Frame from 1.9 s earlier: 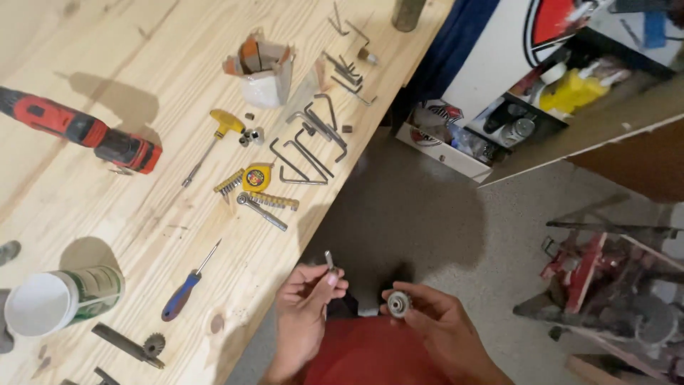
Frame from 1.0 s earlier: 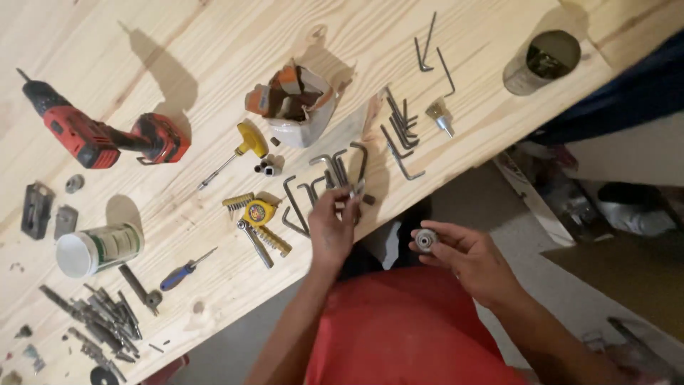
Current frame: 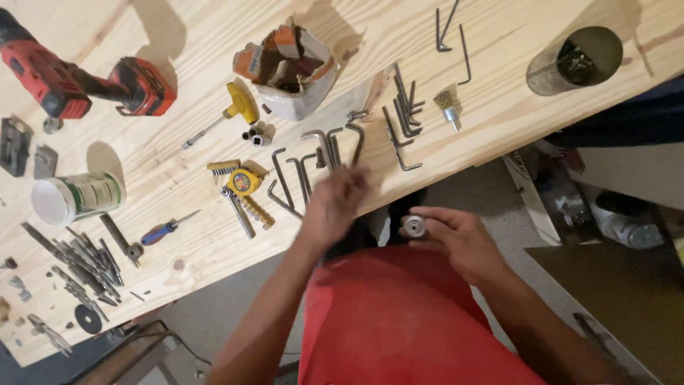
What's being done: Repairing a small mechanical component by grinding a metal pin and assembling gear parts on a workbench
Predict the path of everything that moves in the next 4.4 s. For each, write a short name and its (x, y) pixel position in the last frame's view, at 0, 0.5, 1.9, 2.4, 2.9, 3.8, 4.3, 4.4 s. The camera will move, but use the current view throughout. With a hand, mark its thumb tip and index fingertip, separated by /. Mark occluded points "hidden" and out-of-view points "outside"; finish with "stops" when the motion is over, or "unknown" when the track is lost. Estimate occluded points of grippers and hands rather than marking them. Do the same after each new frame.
small metal bevel gear: (414, 226) (350, 240) (168, 332) (140, 360) (132, 375) (131, 384) outside outside
thick black hex key: (359, 144) (359, 144) (197, 333) (179, 358) outside (182, 371) (195, 373) (193, 375)
left hand: (371, 190)/(367, 171) (361, 253)/(345, 228) (186, 336)/(150, 320) (159, 366)/(122, 349) outside/(124, 361) outside/(113, 373) outside/(115, 384) outside
right hand: (424, 225)/(412, 211) (372, 234)/(369, 217) (186, 352)/(171, 345) outside/(149, 376) outside outside outside/(183, 384) outside/(179, 384)

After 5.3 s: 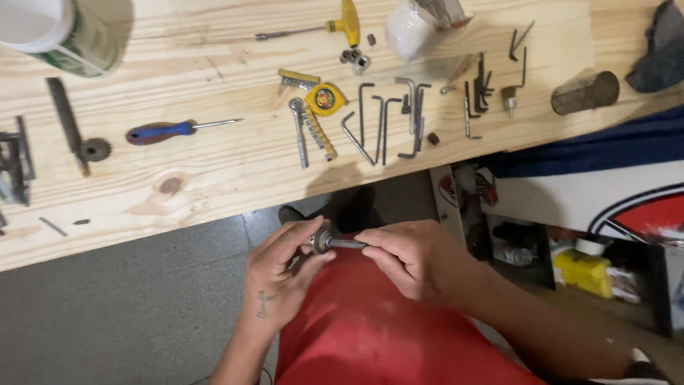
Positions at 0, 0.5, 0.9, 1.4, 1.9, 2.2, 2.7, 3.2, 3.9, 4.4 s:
small metal bevel gear: (322, 237) (356, 223) (415, 205) (439, 195) (445, 189) (443, 183) (411, 184) (394, 188) (401, 202) (435, 174)
thick black hex key: (348, 244) (422, 182) (440, 133) (436, 129) (434, 132) (436, 130) (438, 133) (449, 134) stops
left hand: (335, 257)/(322, 220) (366, 239)/(355, 210) (423, 217)/(412, 192) (451, 205)/(431, 184) (463, 194)/(440, 184) (461, 189)/(434, 184) (428, 188)/(404, 181) (406, 195)/(389, 177) (416, 206)/(395, 192) (454, 183)/(420, 166)
right hand: (369, 254)/(355, 241) (432, 188)/(434, 194) (455, 133)/(462, 135) (447, 127)/(471, 128) (444, 129)/(471, 128) (442, 129)/(475, 125) (443, 130)/(457, 132) (448, 111)/(456, 109) (426, 182)/(416, 176) (453, 170)/(430, 160)

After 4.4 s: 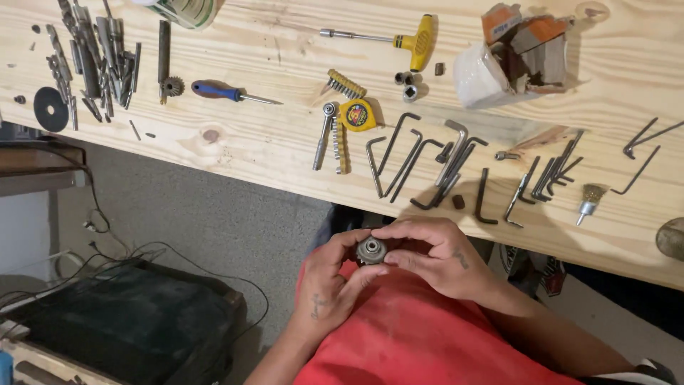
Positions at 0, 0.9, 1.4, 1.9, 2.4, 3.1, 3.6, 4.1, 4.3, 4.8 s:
small metal bevel gear: (371, 250) (367, 254) (323, 270) (175, 250) (132, 238) (107, 246) (142, 245) (187, 231) (220, 232) (319, 229)
left hand: (385, 270)/(367, 233) (387, 273)/(363, 236) (334, 285)/(317, 245) (185, 258)/(178, 232) (137, 242)/(133, 227) (110, 252)/(117, 231) (152, 258)/(142, 236) (192, 244)/(193, 217) (227, 247)/(225, 218) (331, 242)/(320, 218)
right hand: (386, 257)/(374, 233) (384, 255)/(373, 238) (342, 271)/(333, 259) (221, 274)/(223, 272) (150, 293)/(161, 279) (126, 286)/(133, 282) (109, 282)/(119, 279) (148, 278)/(161, 279) (188, 273)/(197, 270) (337, 246)/(340, 242)

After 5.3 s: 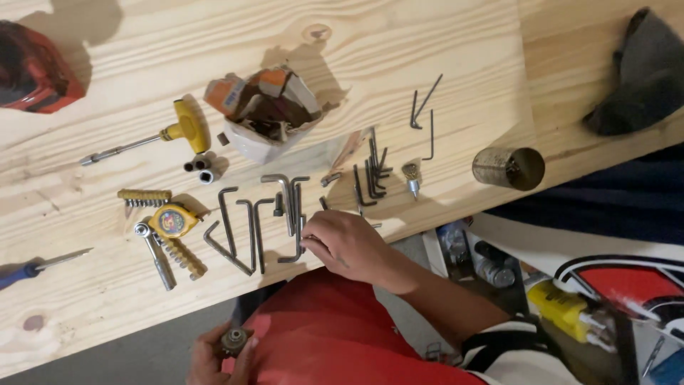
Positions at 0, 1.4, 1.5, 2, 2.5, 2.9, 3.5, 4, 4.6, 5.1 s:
small metal bevel gear: (234, 340) (249, 338) (247, 337) (243, 344) (239, 341) outside outside (206, 369) (231, 361) outside
torn orange and white cardboard box: (264, 110) (276, 139) (287, 124) (271, 119) (297, 103) stops
brownish metal hex key: hidden hidden hidden hidden hidden (215, 363) outside (202, 363) (241, 356) (254, 343)
left hand: (253, 337)/(227, 323) (267, 336)/(243, 322) (266, 337)/(241, 323) (263, 343)/(240, 329) (266, 350)/(235, 332) outside/(215, 359) outside/(207, 357) (224, 376)/(209, 348) (242, 356)/(225, 343) outside/(175, 379)
right hand: (301, 244)/(306, 244) (301, 178)/(290, 166) (313, 173)/(299, 162) (302, 119)/(287, 118) (291, 107)/(297, 100) (212, 370)/(204, 347) outside (223, 349)/(197, 344) (252, 354)/(256, 353) (250, 340)/(252, 352)

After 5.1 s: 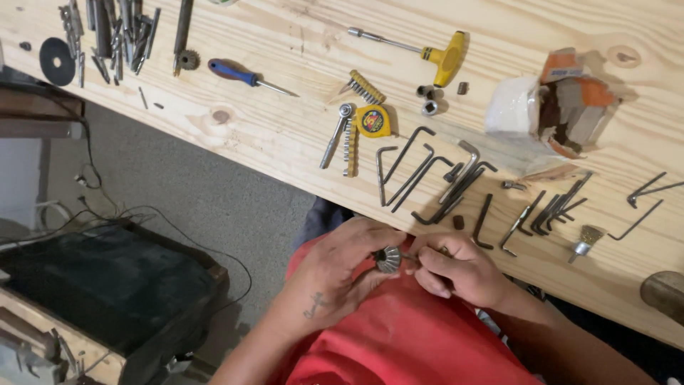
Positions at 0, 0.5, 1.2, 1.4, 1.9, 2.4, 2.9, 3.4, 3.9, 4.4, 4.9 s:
small metal bevel gear: (389, 259) (367, 239) (353, 232) (337, 233) (266, 265) (91, 310) (23, 309) outside outside outside outside
brownish metal hex key: (419, 260) (500, 216) (577, 129) hidden hidden hidden hidden hidden hidden hidden hidden
left hand: (398, 277)/(403, 237) (377, 252)/(370, 214) (354, 238)/(355, 207) (349, 241)/(335, 210) (283, 278)/(259, 247) (58, 340)/(37, 312) (5, 321)/outside outside outside outside outside
right hand: (423, 255)/(406, 264) (481, 204)/(473, 201) (562, 127)/(579, 153) (555, 118)/(582, 142) (448, 149)/(460, 155) (136, 304)/(137, 285) (41, 301)/(42, 292) outside outside outside outside

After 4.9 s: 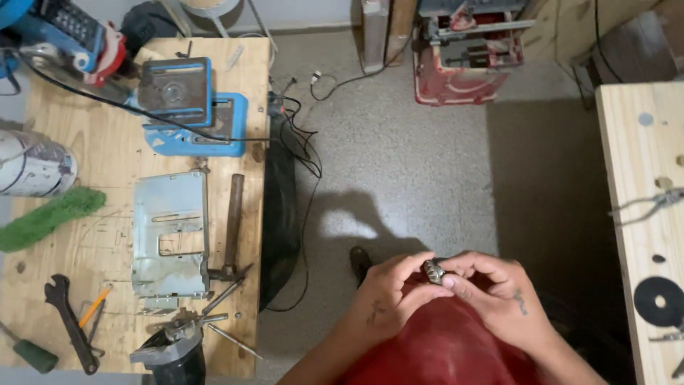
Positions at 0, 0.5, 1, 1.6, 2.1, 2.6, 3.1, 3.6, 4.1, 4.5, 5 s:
small metal bevel gear: (433, 272) (410, 180) (403, 127) (330, 173) (276, 244) (258, 256) (243, 262) (245, 282) (301, 351) (337, 383) (363, 319)
left hand: (446, 291)/(435, 254) (418, 172)/(411, 170) (414, 112)/(393, 113) (332, 174)/(320, 167) (267, 251)/(266, 240) (238, 268)/(249, 266) (222, 278)/(235, 270) (253, 283)/(241, 276) (304, 360)/(291, 345) outside/(325, 375) (353, 326)/(356, 309)
right hand: (444, 282)/(436, 269) (425, 188)/(416, 187) (415, 131)/(409, 134) (345, 168)/(338, 168) (295, 233)/(288, 233) (281, 242)/(276, 240) (266, 247)/(263, 247) (247, 263)/(243, 270) (281, 311)/(286, 310) (220, 377)/(232, 369) (103, 333)/(106, 331)

